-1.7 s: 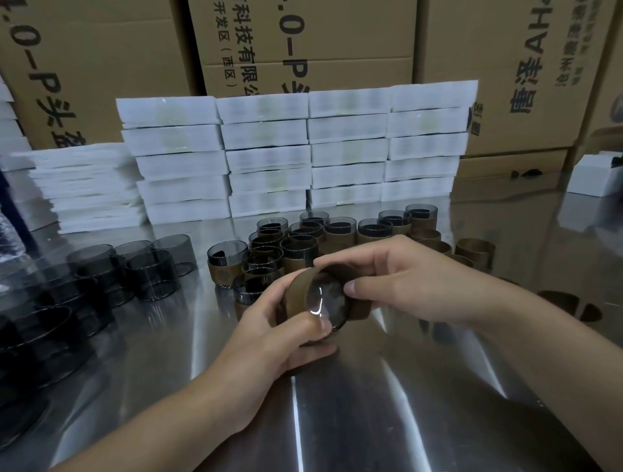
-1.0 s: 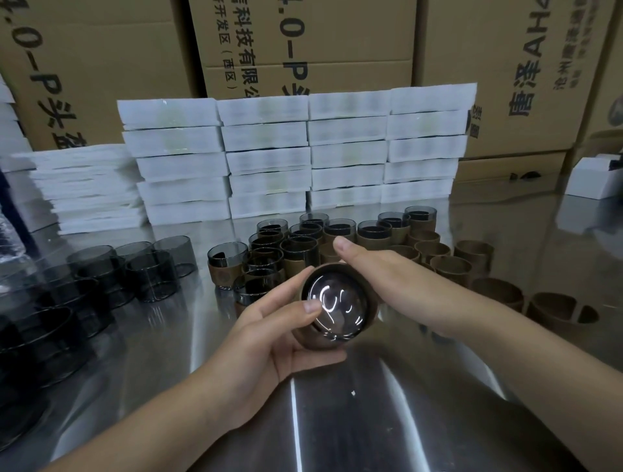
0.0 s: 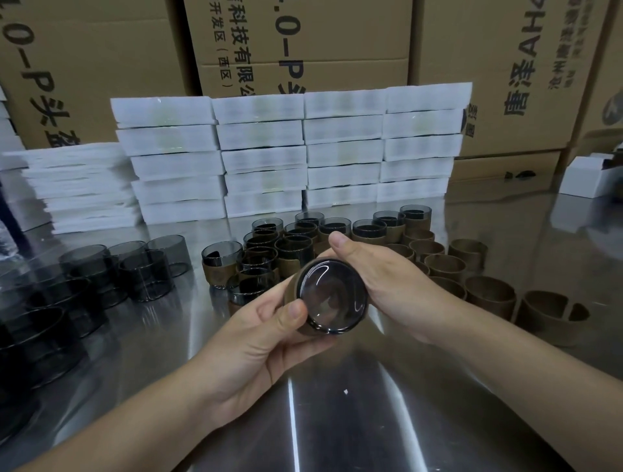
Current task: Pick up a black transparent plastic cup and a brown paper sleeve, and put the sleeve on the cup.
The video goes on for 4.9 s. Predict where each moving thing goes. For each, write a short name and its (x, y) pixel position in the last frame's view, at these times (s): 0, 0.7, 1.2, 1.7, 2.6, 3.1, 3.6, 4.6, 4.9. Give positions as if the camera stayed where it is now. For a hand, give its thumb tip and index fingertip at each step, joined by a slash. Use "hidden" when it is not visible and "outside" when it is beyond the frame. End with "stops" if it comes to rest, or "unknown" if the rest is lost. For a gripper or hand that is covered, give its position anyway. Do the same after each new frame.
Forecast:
black transparent plastic cup: (329, 296) (341, 297) (339, 299) (331, 305) (210, 225) (209, 281) (208, 282) (205, 288) (205, 288)
brown paper sleeve: (321, 297) (331, 296) (327, 297) (319, 301) (219, 230) (212, 286) (211, 287) (206, 299) (206, 299)
black transparent plastic cup: (147, 275) (147, 275) (147, 275) (147, 275) (147, 275) (147, 275) (147, 275) (155, 283) (158, 284)
left hand: (311, 305)/(339, 269) (311, 315)/(336, 265) (313, 313)/(336, 262) (336, 328)/(332, 258) (251, 255)/(218, 216) (227, 300)/(232, 281) (228, 300)/(226, 257) (191, 284)/(146, 270) (186, 289)/(129, 275)
right hand: (329, 236)/(308, 275) (328, 237)/(303, 267) (328, 239)/(304, 265) (329, 231)/(302, 265) (357, 219)/(338, 257) (352, 230)/(334, 269) (346, 238)/(330, 274) (339, 246)/(325, 286) (336, 248)/(320, 287)

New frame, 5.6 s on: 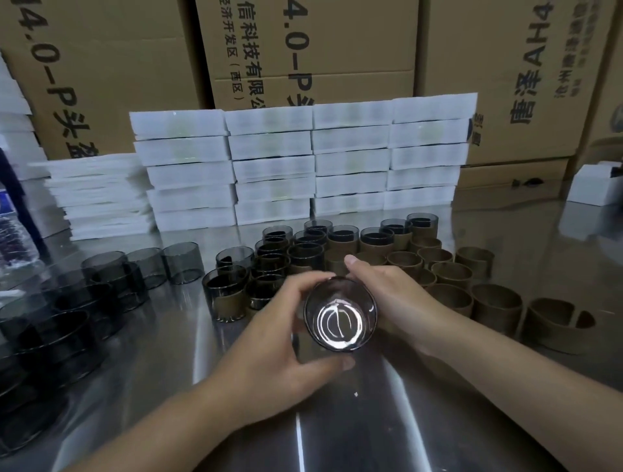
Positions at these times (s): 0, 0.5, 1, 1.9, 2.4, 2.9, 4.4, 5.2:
black transparent plastic cup: (340, 313) (322, 302) (315, 302) (325, 314) (330, 319) (320, 306) (305, 291) (321, 303)
left hand: (358, 362)/(341, 274) (330, 342)/(322, 273) (314, 338)/(316, 271) (339, 365)/(339, 274) (339, 368)/(346, 282) (318, 344)/(324, 273) (316, 338)/(314, 263) (334, 357)/(332, 275)
right hand: (342, 254)/(332, 296) (334, 253)/(306, 281) (298, 334)/(296, 274) (294, 328)/(312, 293) (311, 289)/(333, 299) (325, 269)/(312, 286) (308, 312)/(297, 257) (298, 320)/(306, 271)

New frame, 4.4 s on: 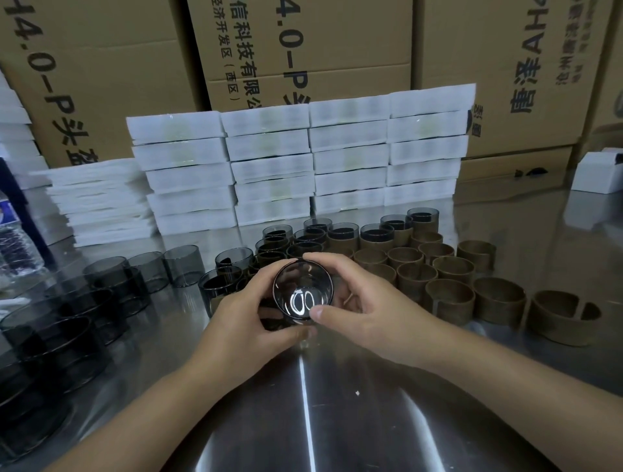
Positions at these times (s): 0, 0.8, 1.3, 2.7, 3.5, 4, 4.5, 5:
black transparent plastic cup: (303, 291) (319, 303) (321, 302) (318, 295) (320, 299) (323, 295) stops
left hand: (316, 338)/(311, 263) (334, 357)/(329, 274) (335, 352)/(328, 269) (335, 325)/(305, 258) (327, 327)/(321, 260) (332, 330)/(323, 269) (329, 322)/(325, 272) (324, 322)/(323, 269)
right hand: (306, 312)/(294, 257) (295, 320)/(304, 271) (316, 278)/(312, 276) (309, 289)/(306, 277) (313, 275)/(292, 297) (300, 297)/(310, 278) (314, 281)/(310, 277) (319, 263)/(301, 288)

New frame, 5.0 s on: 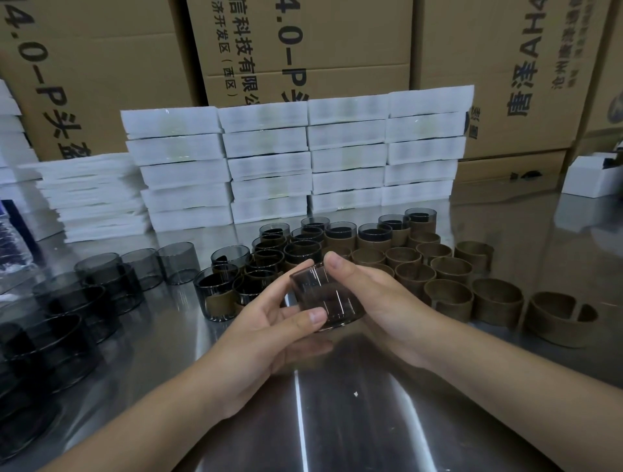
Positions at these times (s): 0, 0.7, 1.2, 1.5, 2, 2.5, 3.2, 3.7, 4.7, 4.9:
black transparent plastic cup: (327, 295) (315, 284) (321, 287) (327, 287) (332, 297) (316, 307) (301, 298) (301, 299) (298, 305) (304, 305)
brown paper sleeve: hidden hidden hidden hidden hidden hidden (368, 290) (353, 301) (302, 282) (304, 292)
left hand: (324, 322)/(322, 267) (305, 271)/(336, 284) (302, 267)/(351, 305) (298, 274)/(349, 313) (310, 280)/(345, 321) (337, 323)/(338, 288) (306, 307)/(309, 264) (307, 305)/(316, 280) (274, 253)/(329, 278) (308, 283)/(331, 284)
right hand: (319, 262)/(299, 287) (321, 270)/(309, 247) (291, 323)/(298, 243) (294, 317)/(301, 255) (304, 288)/(305, 266) (319, 271)/(297, 267) (369, 298)/(351, 281) (352, 301)/(328, 289) (306, 310)/(309, 299) (309, 315)/(306, 304)

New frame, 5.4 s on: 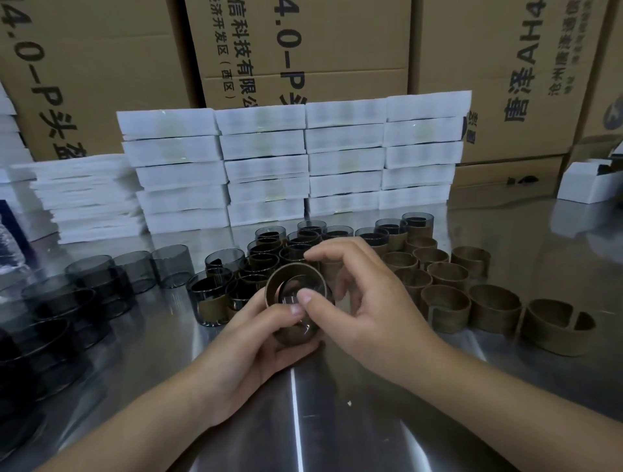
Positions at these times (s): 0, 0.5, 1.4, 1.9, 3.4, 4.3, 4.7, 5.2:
black transparent plastic cup: (295, 311) (304, 307) (319, 302) (320, 304) (322, 310) (303, 312) (302, 305) (302, 305)
brown paper sleeve: (296, 294) (310, 301) (315, 307) (315, 306) (320, 317) (302, 323) (302, 316) (302, 316)
black transparent plastic cup: (173, 266) (173, 266) (173, 266) (173, 266) (173, 266) (173, 266) (175, 266) (164, 243)
left hand: (303, 316)/(312, 290) (303, 334)/(314, 285) (312, 306)/(334, 289) (305, 315)/(336, 280) (218, 253)/(224, 235) (174, 288)/(167, 243) (179, 285)/(168, 272) (193, 256)/(161, 253)
right hand: (301, 296)/(295, 256) (321, 287)/(302, 260) (316, 252)/(289, 293) (318, 253)/(287, 305) (302, 312)/(312, 280) (297, 327)/(314, 285) (309, 308)/(332, 298) (308, 315)/(330, 311)

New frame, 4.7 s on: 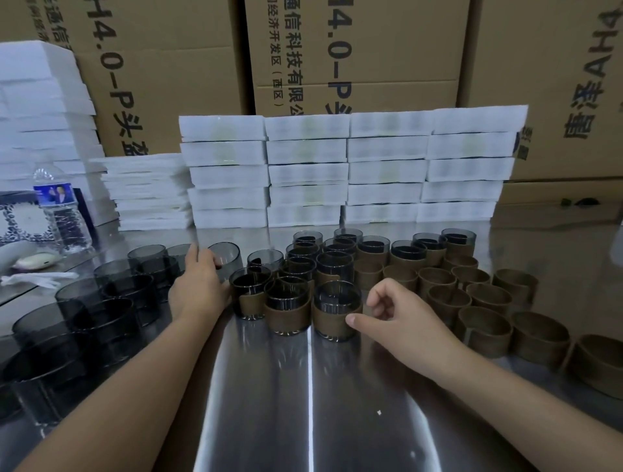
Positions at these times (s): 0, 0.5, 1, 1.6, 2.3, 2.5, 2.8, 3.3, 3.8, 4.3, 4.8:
black transparent plastic cup: (223, 262) (218, 242) (344, 262) (357, 307) (370, 306) (371, 306) (376, 310) (380, 320) (367, 308) (359, 298) (359, 299)
left hand: (222, 279)/(214, 266) (238, 254)/(211, 249) (367, 299)/(333, 230) (365, 341)/(365, 267) (353, 336)/(361, 263) (352, 342)/(354, 270) (356, 344)/(361, 280) (371, 349)/(374, 276) (360, 347)/(360, 278) (353, 328)/(359, 276) (351, 328)/(347, 269)
right hand: (344, 315)/(367, 308) (342, 321)/(364, 320) (363, 332)/(331, 319) (368, 264)/(349, 285) (337, 328)/(342, 260) (334, 331)/(342, 269) (332, 328)/(356, 281) (352, 280)/(365, 291) (372, 274)/(361, 291) (373, 281)/(349, 255) (366, 301)/(352, 250)

